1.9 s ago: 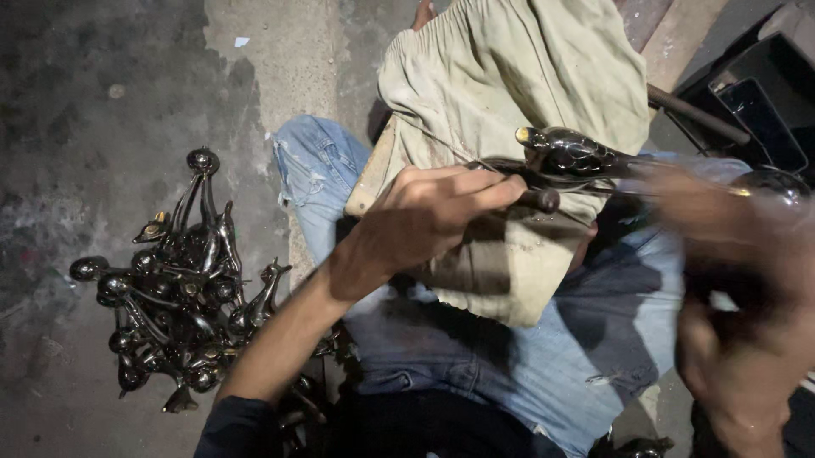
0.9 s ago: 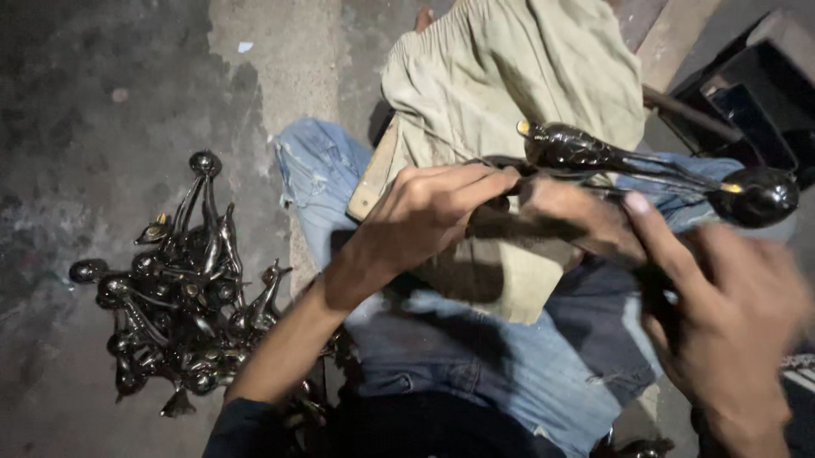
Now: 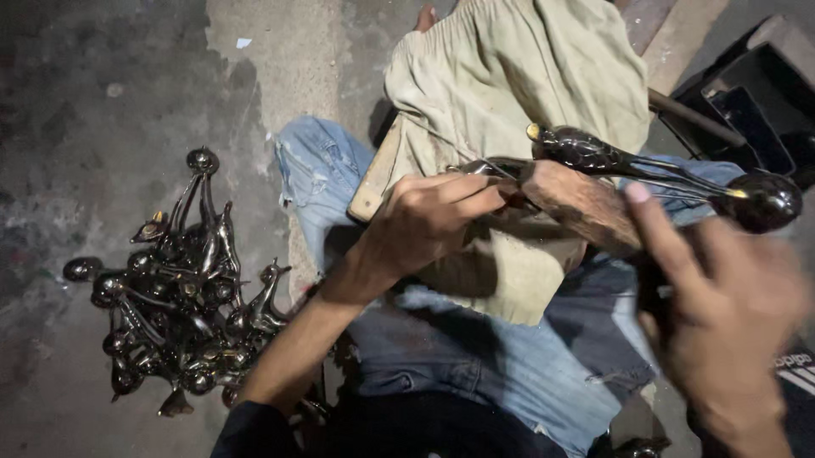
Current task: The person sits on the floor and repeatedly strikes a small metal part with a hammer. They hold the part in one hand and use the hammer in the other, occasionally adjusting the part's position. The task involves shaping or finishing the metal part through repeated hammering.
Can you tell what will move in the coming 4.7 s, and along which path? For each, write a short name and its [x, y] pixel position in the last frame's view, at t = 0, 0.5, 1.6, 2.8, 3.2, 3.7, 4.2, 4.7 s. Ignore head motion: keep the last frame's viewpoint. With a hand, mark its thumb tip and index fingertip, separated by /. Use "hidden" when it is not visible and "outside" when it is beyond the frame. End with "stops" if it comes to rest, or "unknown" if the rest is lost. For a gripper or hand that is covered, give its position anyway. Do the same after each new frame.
wooden mallet stick: [605, 219] [785, 218] outside [686, 170] [787, 179] [797, 276] [792, 309] [805, 433]
metal punch with red tip: [512, 191] [518, 187] [457, 194] [420, 155] [480, 228] [524, 250] [514, 298] [300, 231]
shiny dark metal animal figurine: [582, 155] [581, 151] [584, 162] [587, 163] [636, 173] [683, 216] [701, 198] [724, 384]
left hand: [481, 210]/[506, 190] [485, 211]/[497, 187] [466, 213]/[470, 186] [453, 175]/[434, 150] [484, 224]/[474, 207] [550, 310]/[539, 211] [512, 292]/[518, 268] [361, 229]/[357, 204]
right hand: [681, 266]/[657, 209] [687, 253]/[661, 203] [733, 286]/outside [611, 213]/[675, 175] [639, 209]/[746, 155] [720, 245]/outside [695, 227]/[791, 195] [749, 377]/outside

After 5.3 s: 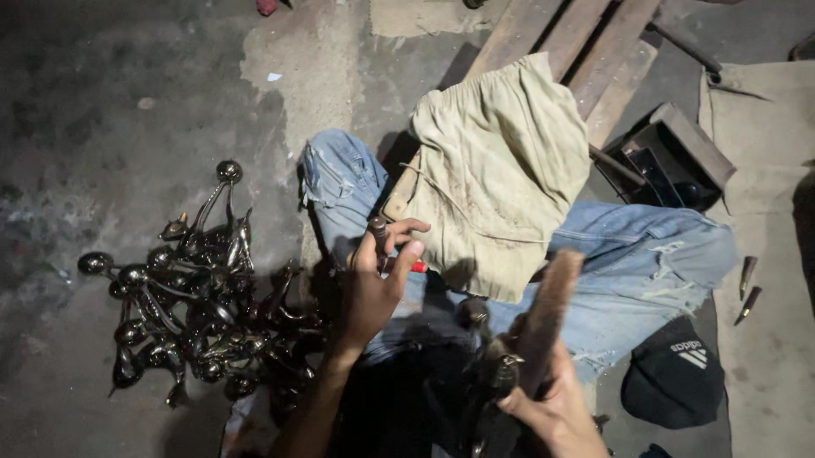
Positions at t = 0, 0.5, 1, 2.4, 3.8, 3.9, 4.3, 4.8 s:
wooden mallet stick: [541, 324] [518, 289] [533, 284] [636, 272] [635, 281] [630, 280] [637, 278] [639, 293]
metal punch with red tip: [379, 238] [410, 205] [450, 211] [447, 239] [520, 280] [526, 285] [540, 300] [543, 308]
shiny dark metal animal figurine: [494, 371] [474, 325] [472, 308] [479, 324] [499, 333] [499, 330] [496, 340] [494, 343]
left hand: [416, 242]/[407, 241] [447, 214]/[444, 206] [482, 219]/[482, 211] [475, 252]/[460, 245] [518, 316]/[521, 283] [524, 317]/[530, 290] [518, 330]/[531, 296] [523, 336]/[540, 306]
right hand: [500, 388]/[520, 322] [486, 305]/[493, 291] [499, 294]/[510, 277] [588, 287]/[612, 270] [593, 292]/[617, 282] [591, 290]/[613, 280] [593, 294]/[614, 278] [609, 309]/[632, 269]

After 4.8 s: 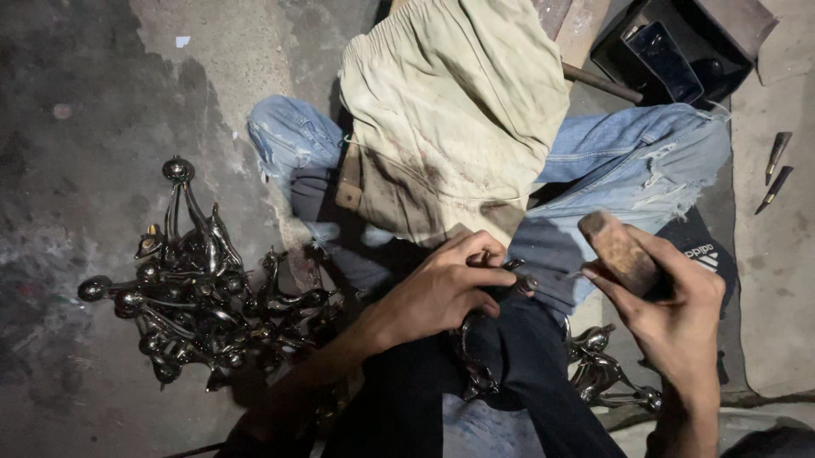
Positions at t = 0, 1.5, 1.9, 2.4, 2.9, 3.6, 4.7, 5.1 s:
wooden mallet stick: [624, 257] [615, 251] [604, 246] [574, 240] [632, 200] [556, 218] [473, 345] [530, 322]
metal punch with red tip: [520, 285] [482, 261] [489, 270] [485, 266] [477, 267] [469, 263] [455, 263] [455, 263]
shiny dark metal animal figurine: [466, 341] [459, 327] [458, 326] [456, 327] [456, 326] [453, 324] [449, 308] [457, 327]
left hand: [500, 318]/[516, 283] [487, 299]/[489, 262] [483, 306]/[486, 273] [479, 302]/[482, 269] [478, 302]/[480, 272] [469, 297]/[468, 263] [462, 292]/[454, 261] [467, 294]/[460, 268]
right hand: [592, 276]/[616, 230] [591, 265]/[624, 222] [584, 266]/[600, 214] [577, 261]/[573, 225] [583, 241]/[612, 210] [571, 261]/[555, 193] [492, 365]/[474, 318] [519, 351]/[502, 307]

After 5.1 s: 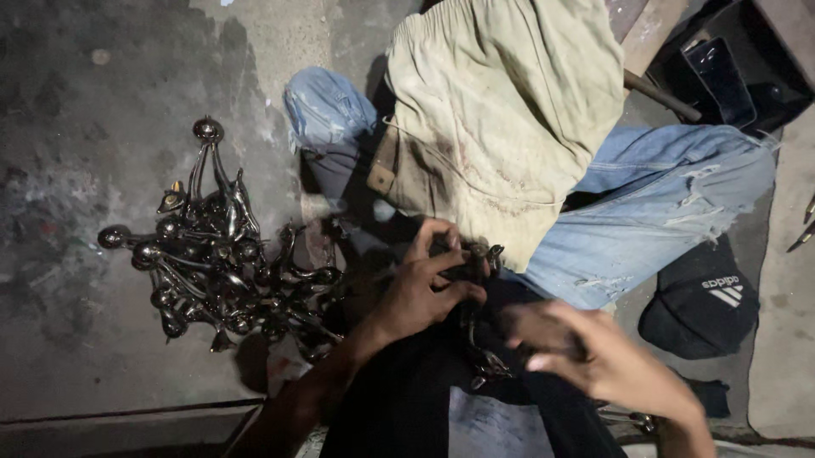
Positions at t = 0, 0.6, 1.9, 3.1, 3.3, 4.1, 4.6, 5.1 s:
wooden mallet stick: [545, 331] [589, 249] [555, 227] [562, 222] hidden hidden hidden hidden
metal punch with red tip: [478, 261] [488, 269] [486, 264] [424, 289] [417, 297] [432, 208] [357, 198] [350, 192]
shiny dark metal animal figurine: [471, 326] [475, 326] [472, 321] [460, 321] [455, 323] [543, 305] [616, 235] [398, 199]
left hand: [486, 294]/[482, 267] [492, 304]/[491, 275] [489, 305]/[491, 273] [447, 305]/[448, 285] [435, 308]/[448, 265] [437, 228]/[431, 200] [387, 204]/[386, 195] [367, 198]/[348, 166]
right hand: [530, 358]/[518, 311] [578, 278]/[587, 216] [607, 257]/[560, 194] [551, 274]/[542, 274] [474, 301]/[478, 279] [536, 295]/[574, 246] [655, 204]/[584, 209] [395, 186]/[394, 134]

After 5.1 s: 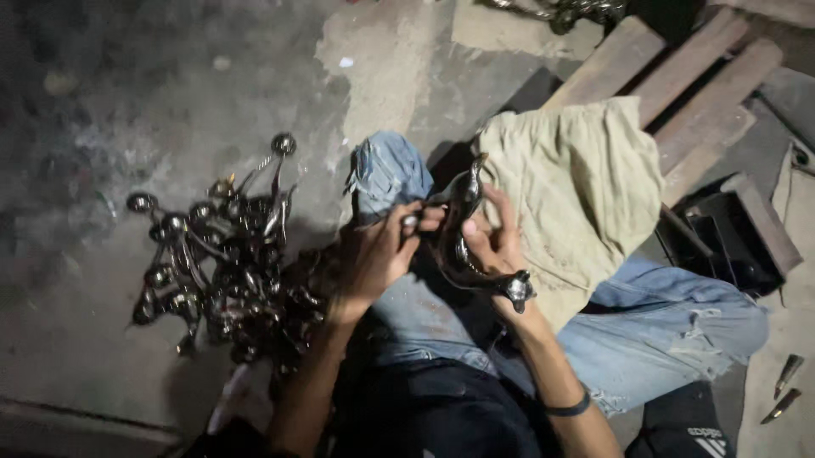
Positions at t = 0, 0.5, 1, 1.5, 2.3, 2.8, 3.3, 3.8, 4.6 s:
metal punch with red tip: [409, 225] [416, 227] [416, 221] [414, 217] [414, 221] [407, 238] [422, 232] [409, 234] [366, 199]
pale green cloth with drawstring: [570, 197] [570, 197] [553, 207] [544, 220] [549, 205] stops
left hand: [420, 237]/[419, 202] [421, 229]/[428, 194] [420, 220]/[429, 189] [425, 217]/[430, 196] [420, 224]/[420, 205] [420, 231]/[411, 231] [424, 226]/[430, 215] [416, 225]/[411, 227] [395, 207]/[388, 200]
right hand: [470, 223]/[475, 186] [541, 230]/[545, 206] [542, 250]/[530, 223] [546, 166]/[548, 165] [542, 277]/[534, 258] [546, 308]/[547, 279] [547, 282]/[543, 250] [477, 205]/[477, 184] [711, 275]/[710, 273]

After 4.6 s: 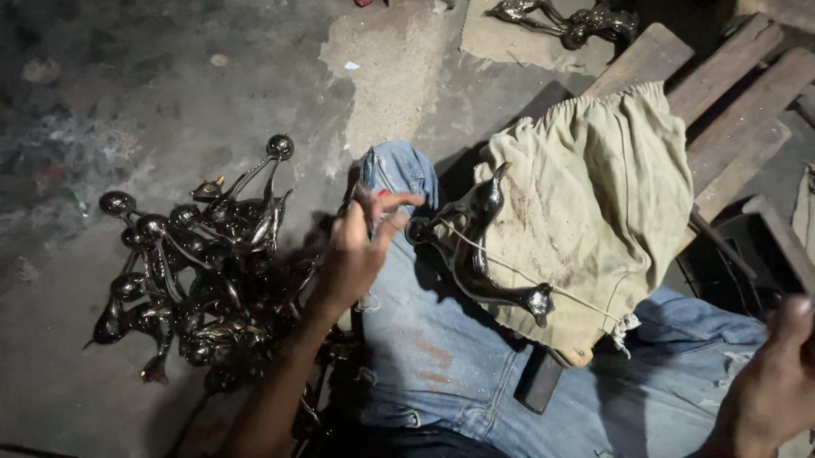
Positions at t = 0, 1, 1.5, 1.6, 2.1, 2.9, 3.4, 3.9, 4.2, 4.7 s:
wooden mallet stick: [540, 382] [701, 368] [741, 233] [757, 178] [655, 102] [629, 49] [594, 18] [727, 171] [720, 150] [676, 168]
metal punch with red tip: [364, 204] [554, 134] [561, 136] [561, 133] [555, 135] [521, 130] [499, 132] [542, 138] [568, 148] [579, 164]
left hand: [398, 214]/[390, 206] [529, 172]/[555, 104] [530, 156]/[569, 113] [528, 156]/[569, 116] [515, 160]/[556, 111] [497, 161]/[518, 111] [488, 157]/[497, 119] [520, 169]/[549, 116] [490, 174]/[567, 135] [502, 182]/[577, 150]
right hand: [776, 304]/[770, 301] [723, 346]/[746, 342] unknown

